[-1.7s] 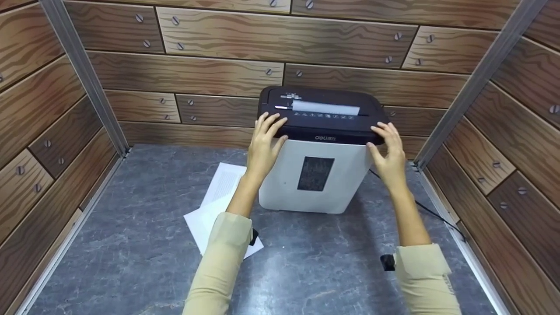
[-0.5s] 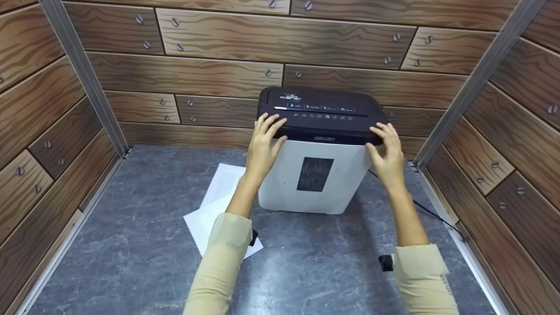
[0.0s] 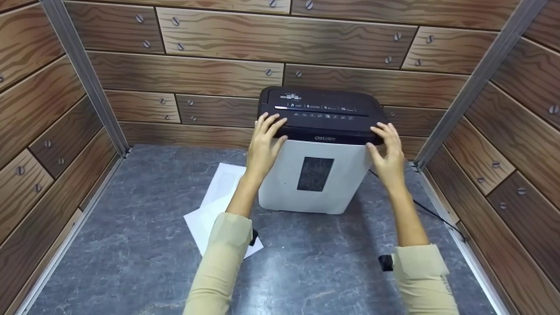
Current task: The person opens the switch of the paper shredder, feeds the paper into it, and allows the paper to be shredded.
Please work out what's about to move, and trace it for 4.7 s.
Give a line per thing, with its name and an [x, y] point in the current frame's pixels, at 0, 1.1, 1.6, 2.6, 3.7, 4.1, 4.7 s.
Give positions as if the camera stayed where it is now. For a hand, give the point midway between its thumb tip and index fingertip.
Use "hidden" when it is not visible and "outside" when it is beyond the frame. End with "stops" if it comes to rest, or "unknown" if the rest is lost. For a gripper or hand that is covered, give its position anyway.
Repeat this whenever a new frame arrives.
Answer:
white paper sheet: [207, 224] [207, 224] [207, 224] [207, 224] [260, 246] [262, 245] [268, 243]
right hand: [376, 142] [376, 142] [376, 142] [324, 183] [298, 264] [298, 262] [301, 224]

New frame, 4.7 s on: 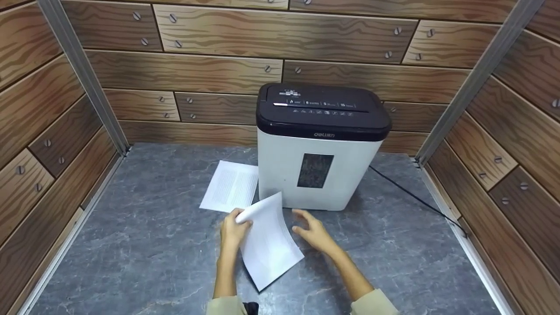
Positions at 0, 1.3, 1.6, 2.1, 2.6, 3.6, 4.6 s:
white paper sheet: [268, 241] [299, 213] [302, 216] [305, 206] [309, 199] [325, 145] [337, 111]
left hand: [258, 220] [276, 203] [280, 201] [285, 195] [287, 187] [295, 136] [300, 113]
right hand: [301, 222] [334, 203] [342, 202] [347, 199] [352, 193] [383, 139] [385, 114]

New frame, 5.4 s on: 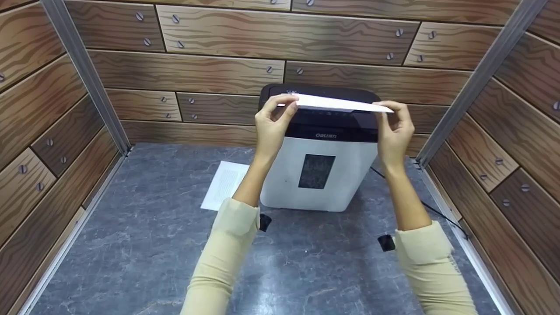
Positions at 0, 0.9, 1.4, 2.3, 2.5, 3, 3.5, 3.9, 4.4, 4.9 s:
white paper sheet: [337, 104] [333, 111] [328, 119] [323, 104] [323, 104] [323, 104] hidden hidden hidden hidden
left hand: [303, 108] [304, 116] [298, 118] [293, 131] unknown
right hand: [383, 112] [376, 119] [378, 122] [380, 136] stops

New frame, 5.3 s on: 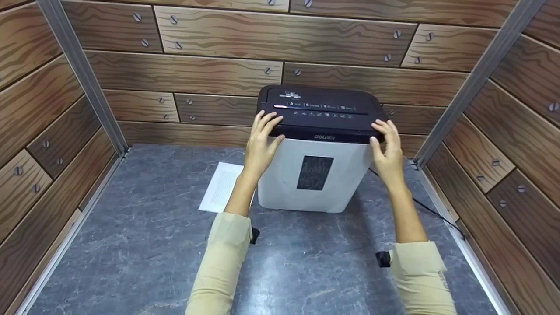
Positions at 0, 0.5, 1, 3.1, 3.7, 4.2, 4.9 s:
white printed paper sheet: [221, 186] [221, 186] [221, 186] [244, 232] [263, 249] stops
right hand: [377, 138] [378, 138] [378, 138] [284, 251] [299, 260] [299, 260] [297, 251]

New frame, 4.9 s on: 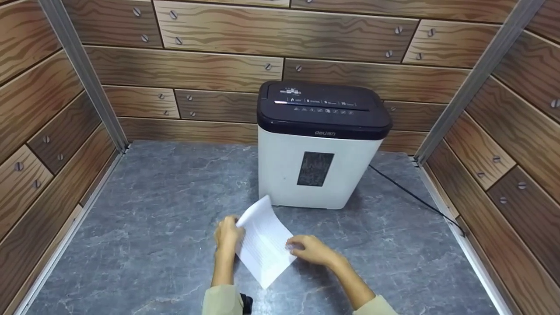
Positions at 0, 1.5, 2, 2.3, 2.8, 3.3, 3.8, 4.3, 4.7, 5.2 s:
white printed paper sheet: [264, 242] [307, 195] [308, 196] [309, 196] [322, 164] [337, 103] [338, 100] [331, 106] [331, 110] [327, 114]
left hand: [251, 227] [281, 195] [282, 197] [282, 196] [288, 164] [299, 104] [297, 101] [296, 106] [297, 109] [295, 114]
right hand: [297, 247] [346, 196] [347, 198] [349, 196] [364, 168] [388, 109] [376, 104] [369, 112] [368, 116] [367, 116]

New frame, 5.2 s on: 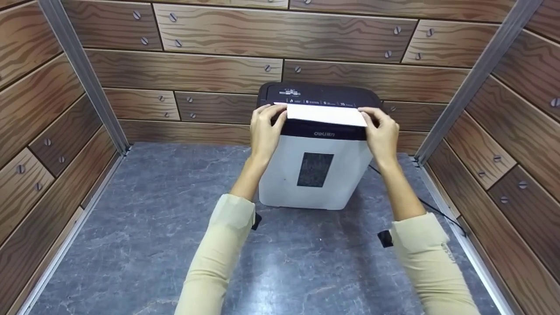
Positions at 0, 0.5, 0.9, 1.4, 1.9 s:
white printed paper sheet: [326, 115] [320, 100] stops

